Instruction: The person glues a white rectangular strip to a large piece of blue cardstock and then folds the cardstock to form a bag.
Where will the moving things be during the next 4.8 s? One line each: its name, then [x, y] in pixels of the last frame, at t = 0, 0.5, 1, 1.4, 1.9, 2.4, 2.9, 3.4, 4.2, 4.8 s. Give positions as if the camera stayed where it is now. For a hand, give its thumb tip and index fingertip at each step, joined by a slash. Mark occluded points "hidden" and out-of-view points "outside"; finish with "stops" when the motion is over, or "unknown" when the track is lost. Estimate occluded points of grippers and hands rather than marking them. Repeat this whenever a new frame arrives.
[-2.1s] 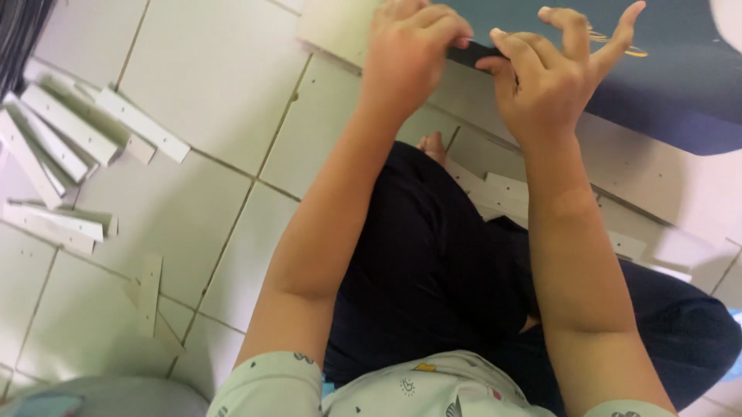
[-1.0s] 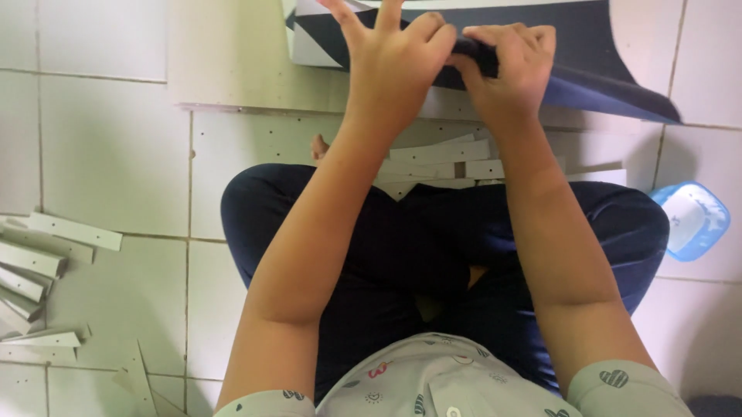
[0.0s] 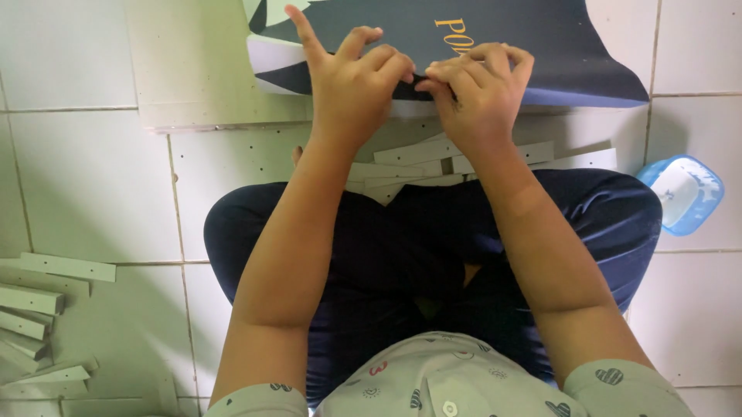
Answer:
navy POLO cardstock bag: [446, 41] [479, 47] [447, 36] [413, 25] [410, 23] [476, 37] [519, 19] [432, 30] [390, 49] [434, 62]
left hand: [395, 50]/[401, 76] [447, 69]/[438, 86] [438, 62]/[446, 67] [372, 59]/[400, 62] [368, 54]/[392, 53] [374, 78]/[402, 65] [362, 28]/outside [348, 51]/[359, 46] [332, 86]/[314, 62] [337, 78]/[299, 51]
right hand: [418, 70]/[432, 78] [467, 73]/[472, 77] [483, 73]/[483, 82] [552, 44]/[539, 53] [602, 38]/[594, 44] [562, 54]/[538, 53] [561, 61]/[548, 52] [486, 111]/[475, 102] [462, 91]/[457, 86] [472, 94]/[484, 79]

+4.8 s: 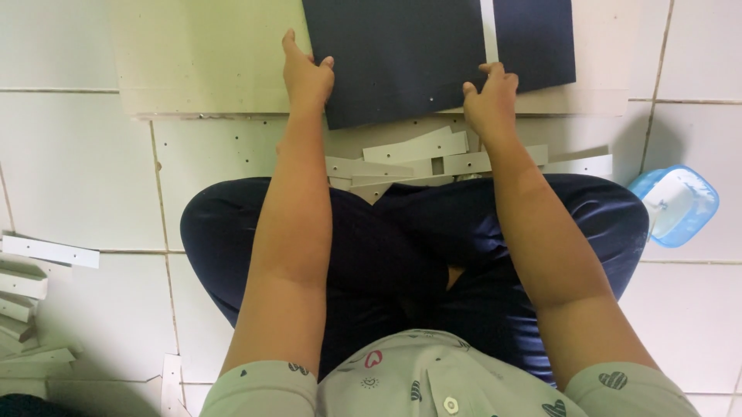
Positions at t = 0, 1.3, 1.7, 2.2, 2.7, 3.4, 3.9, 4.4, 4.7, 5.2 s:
navy POLO cardstock bag: [429, 49] [444, 47] [453, 38] [464, 36] [466, 52] [458, 54] [385, 52] [393, 42] [423, 39] [418, 47]
white two-hole cardboard strip: hidden hidden hidden [398, 61] [397, 61] [383, 62] [238, 65] [310, 84] [332, 99] [328, 103]
left hand: [328, 61]/[288, 31] [400, 65]/[358, 16] [422, 83]/[417, 20] [391, 45]/[393, 39] [394, 38]/[392, 31] [370, 15]/[359, 37] [188, 46]/[194, 58] [225, 98]/[224, 82] [286, 98]/[280, 68] [289, 90]/[278, 73]
right hand: [467, 85]/[481, 69] [512, 24]/[520, 6] [504, 23]/[504, 7] [454, 59]/[449, 40] [403, 97]/[387, 74] [377, 97]/[392, 59] [321, 100]/[314, 71] [412, 74]/[415, 74] [375, 93]/[376, 74] [357, 106]/[359, 96]

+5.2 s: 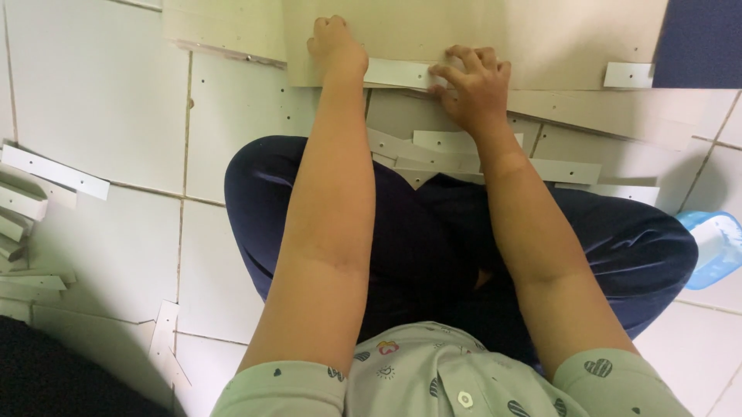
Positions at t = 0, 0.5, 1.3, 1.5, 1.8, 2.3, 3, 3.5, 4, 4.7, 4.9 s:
navy POLO cardstock bag: [510, 32] [511, 36] [520, 42] [520, 43] [519, 45] [524, 48] [526, 51] [528, 59] [538, 61] [522, 62] [516, 62]
white two-hole cardboard strip: [394, 73] [395, 73] [399, 75] [400, 75] [399, 74] [399, 74] [398, 77] [395, 88] [412, 99] [410, 83] [408, 85]
left hand: [353, 49]/[344, 27] [355, 47]/[344, 27] [338, 80]/[338, 28] [339, 80]/[334, 28] [336, 80]/[334, 28] [341, 81]/[334, 25] [335, 85]/[331, 25] [317, 75]/[281, 38] [319, 81]/[314, 64] [319, 63]/[325, 53] [318, 60]/[322, 49]
right hand: [428, 83]/[434, 73] [434, 81]/[436, 71] [433, 74]/[444, 58] [434, 73]/[444, 56] [435, 71]/[446, 55] [430, 77]/[442, 57] [428, 78]/[440, 61] [452, 73]/[452, 64] [468, 79]/[462, 68] [415, 110]/[438, 61] [410, 115]/[424, 71]

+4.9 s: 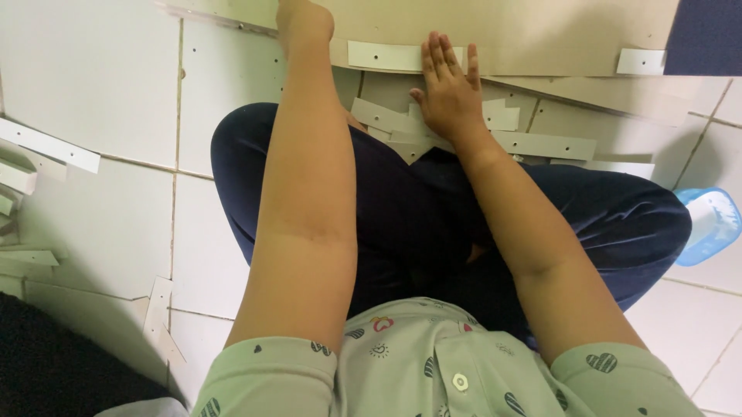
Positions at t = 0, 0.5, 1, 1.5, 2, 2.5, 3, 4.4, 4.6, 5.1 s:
navy POLO cardstock bag: [516, 32] [522, 14] [556, 4] outside [616, 9] [616, 36] [607, 29] [584, 28] [607, 39] outside
white two-hole cardboard strip: [406, 57] [409, 61] [440, 36] hidden hidden hidden hidden hidden hidden hidden
left hand: [314, 31]/[318, 19] [315, 27]/[305, 10] outside outside outside [484, 15]/[461, 19] [466, 36]/[455, 35] outside outside [693, 24]/[666, 21]
right hand: [408, 89]/[422, 43] [375, 93]/[372, 49] [433, 44]/[422, 20] [515, 3]/outside [606, 27]/[620, 17] [582, 102]/[596, 91] [558, 92]/[552, 104] [574, 95]/[589, 129] [594, 90]/[623, 114] outside

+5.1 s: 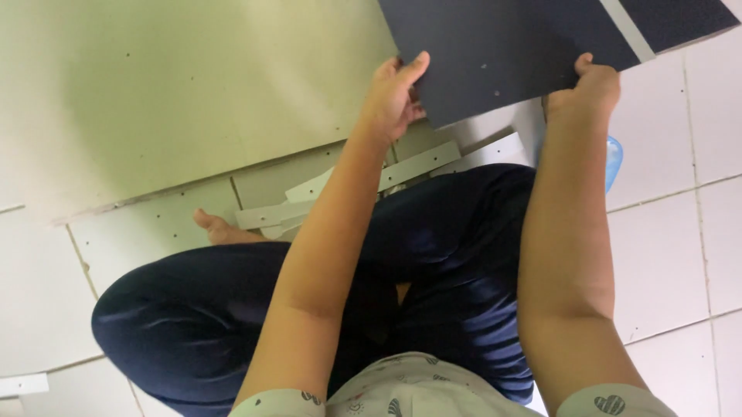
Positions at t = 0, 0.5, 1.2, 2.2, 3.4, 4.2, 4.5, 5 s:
navy POLO cardstock bag: [533, 46] [596, 45] outside stops
left hand: [427, 58]/[423, 55] [519, 56]/[507, 48] [499, 64]/[497, 59] [304, 278]/[288, 232] [417, 181]/[400, 157] [329, 197]/[321, 168] [332, 203]/[322, 170] [329, 191]/[325, 179]
right hand: [582, 55]/[599, 60] [617, 62]/[650, 81] [533, 57]/[535, 34] [319, 228]/[346, 157] [398, 132]/[396, 83] [350, 204]/[337, 164] [349, 183]/[342, 164] [345, 182]/[338, 166]

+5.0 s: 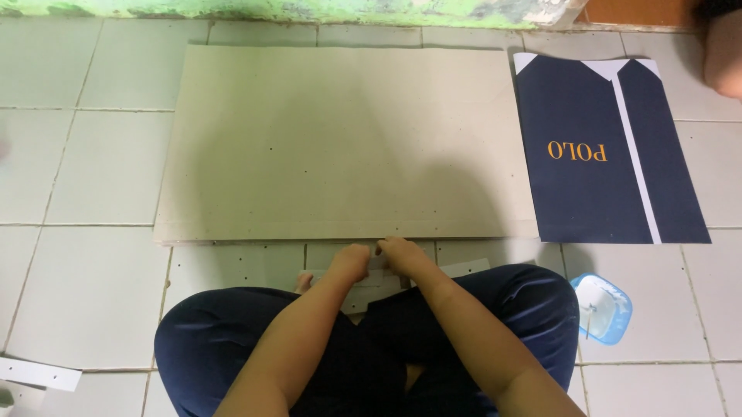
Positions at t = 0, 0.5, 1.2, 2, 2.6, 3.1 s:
white two-hole cardboard strip: [378, 263] [377, 261] [391, 196] [386, 198] stops
left hand: [365, 274]/[364, 263] [364, 259]/[361, 261] [367, 193]/[371, 187] [396, 198]/[390, 190] stops
right hand: [383, 267]/[380, 254] [387, 262]/[383, 254] [392, 218]/[397, 192] [385, 213]/[388, 191] stops

